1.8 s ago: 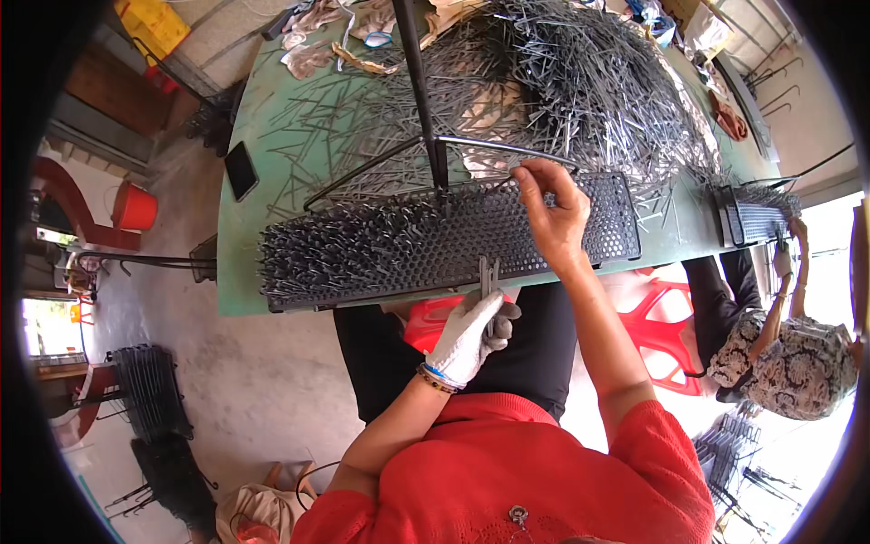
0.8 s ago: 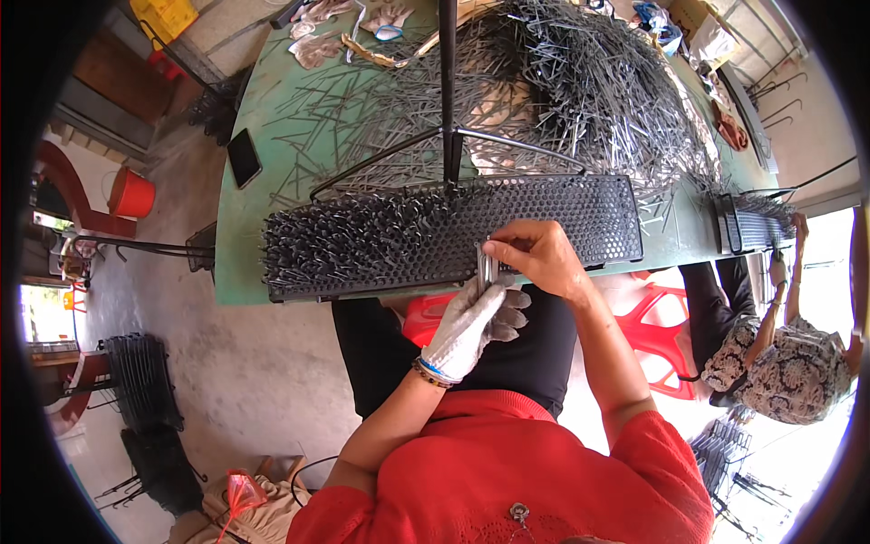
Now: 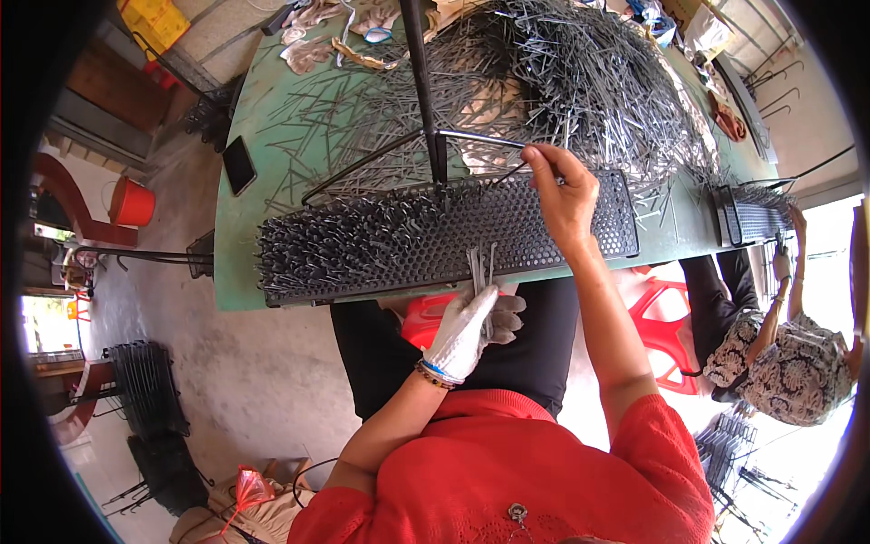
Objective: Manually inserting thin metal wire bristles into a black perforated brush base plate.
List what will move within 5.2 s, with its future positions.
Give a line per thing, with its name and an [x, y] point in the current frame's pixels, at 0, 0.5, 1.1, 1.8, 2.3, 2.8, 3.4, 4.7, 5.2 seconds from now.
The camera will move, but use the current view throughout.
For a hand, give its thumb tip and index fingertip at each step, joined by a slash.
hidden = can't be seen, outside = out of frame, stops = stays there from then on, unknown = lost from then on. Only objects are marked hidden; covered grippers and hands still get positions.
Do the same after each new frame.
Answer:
small bundle of metal wires: [481, 271] [487, 271] [487, 268] [483, 257] [492, 266] stops
thin metal wire: [506, 175] [499, 179] [487, 170] hidden hidden hidden hidden hidden hidden
thin metal wire: hidden hidden hidden hidden [521, 176] [501, 179] hidden hidden hidden
right hand: [529, 154]/[529, 148] [510, 157]/[516, 149] [498, 168]/[502, 156] [496, 214]/[502, 208] [544, 161]/[546, 149] [513, 172]/[515, 160] [513, 189]/[520, 175] [510, 209]/[515, 204] [539, 186]/[532, 191]

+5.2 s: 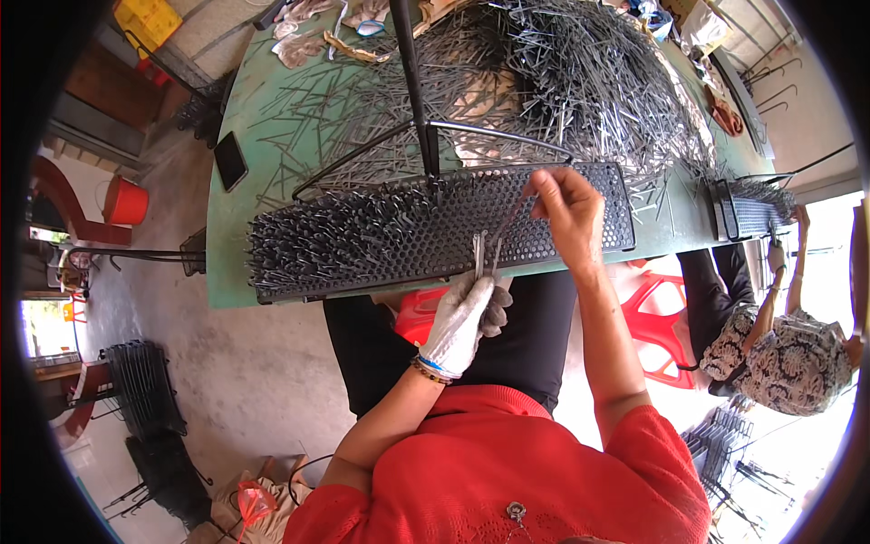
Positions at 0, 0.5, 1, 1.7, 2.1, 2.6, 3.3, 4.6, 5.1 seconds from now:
thin metal wire: [513, 214] [504, 173] [499, 171] [484, 170] hidden hidden hidden hidden hidden
right hand: [534, 178]/[527, 183] [526, 152]/[527, 148] [519, 153]/[519, 147] [496, 167]/[500, 160] [498, 178]/[500, 168] [490, 226]/[494, 223] [486, 158]/[486, 151] [468, 210]/[476, 203] [496, 165]/[495, 172]

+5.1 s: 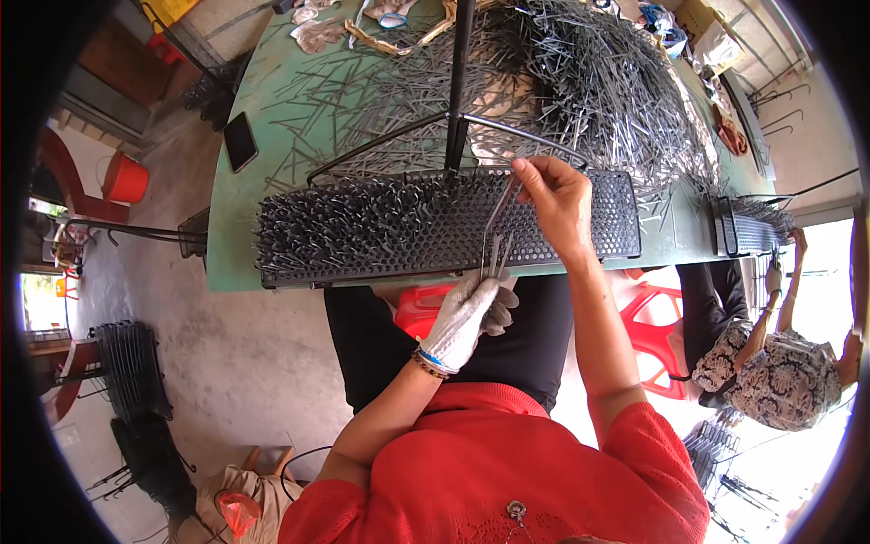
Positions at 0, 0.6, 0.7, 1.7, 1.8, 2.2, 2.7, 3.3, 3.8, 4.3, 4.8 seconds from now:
small bundle of metal wires: [499, 257] [498, 262] [498, 261] [495, 261] [496, 261] [495, 260] [491, 259] stops
thin metal wire: [499, 205] [501, 172] [495, 173] [491, 173] [483, 170] hidden hidden hidden hidden hidden hidden
thin metal wire: hidden hidden hidden hidden hidden hidden hidden hidden [518, 217] [510, 169] [514, 174]
right hand: [517, 165]/[514, 171] [518, 154]/[522, 150] [506, 158]/[511, 152] [500, 163]/[506, 156] [494, 166]/[502, 158] [497, 169]/[501, 159] [502, 176]/[505, 164] [491, 237]/[494, 229] [538, 190]/[531, 187] [525, 163]/[526, 154] [530, 167]/[532, 157]

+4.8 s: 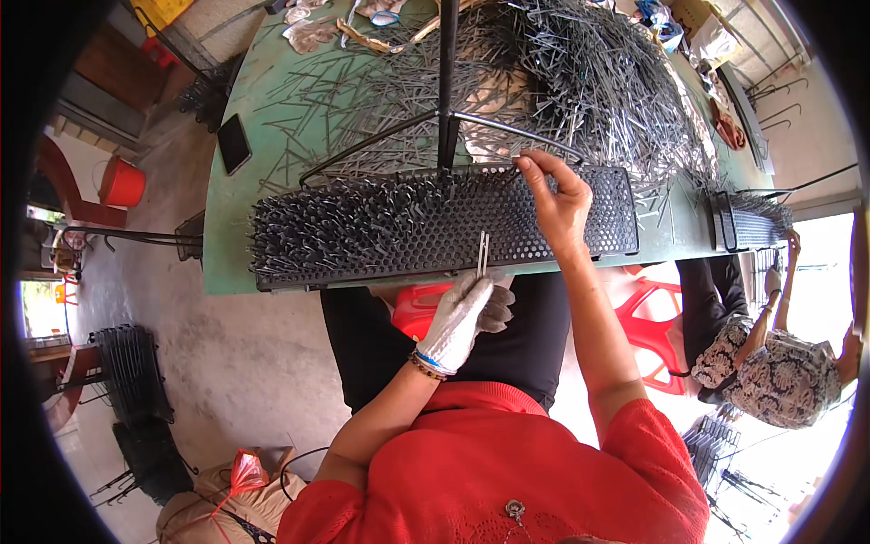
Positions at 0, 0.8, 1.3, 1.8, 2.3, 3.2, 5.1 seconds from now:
small bundle of metal wires: [483, 254] [482, 256] [482, 256] [480, 251] [493, 232] [469, 169] hidden
right hand: [525, 164]/[527, 153] [516, 174]/[518, 160] [505, 180]/[510, 167] [510, 182]/[514, 166] [504, 201]/[501, 197] [483, 168]/[484, 159] [482, 190]/[482, 169]

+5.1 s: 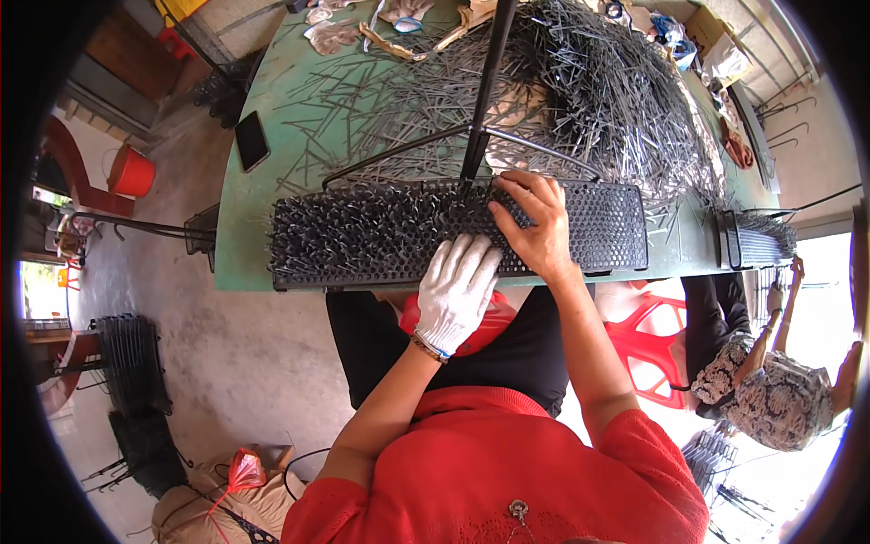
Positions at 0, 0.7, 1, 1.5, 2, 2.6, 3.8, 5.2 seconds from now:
black perforated plate with hanger rod: [458, 233] [490, 233] [518, 229] [530, 231] [533, 233] [514, 225] hidden [491, 231]
large handful of metal wires: hidden hidden hidden [556, 80] [557, 90] [485, 85] [438, 98] [417, 77]
right hand: [503, 204]/[505, 184] [601, 233]/[610, 219] [598, 240]/[609, 226] [595, 242]/[605, 230] [597, 240]/[603, 229] [594, 227]/[600, 217] unknown

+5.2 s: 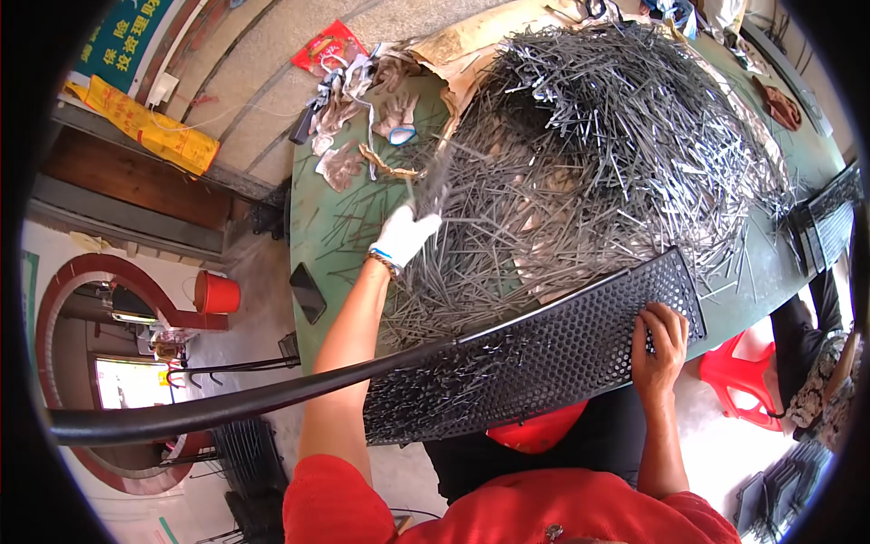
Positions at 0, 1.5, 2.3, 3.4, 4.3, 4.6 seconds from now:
black perforated plate with hanger rod: [530, 367] [543, 366] [531, 370] [486, 375] [472, 383] [473, 383]
large handful of metal wires: [427, 201] [415, 186] [398, 188] [319, 252] [333, 241] [351, 190]
left hand: [439, 218]/[433, 207] [431, 183]/[415, 173] [393, 164]/[398, 168] [339, 262]/[326, 253] [336, 248]/[334, 235] [367, 208]/[362, 192]
right hand: [645, 323]/[648, 313] [648, 326]/[650, 316] [647, 322]/[649, 314] [631, 359]/[628, 351] [569, 365]/[561, 360] [523, 212]/[535, 179]

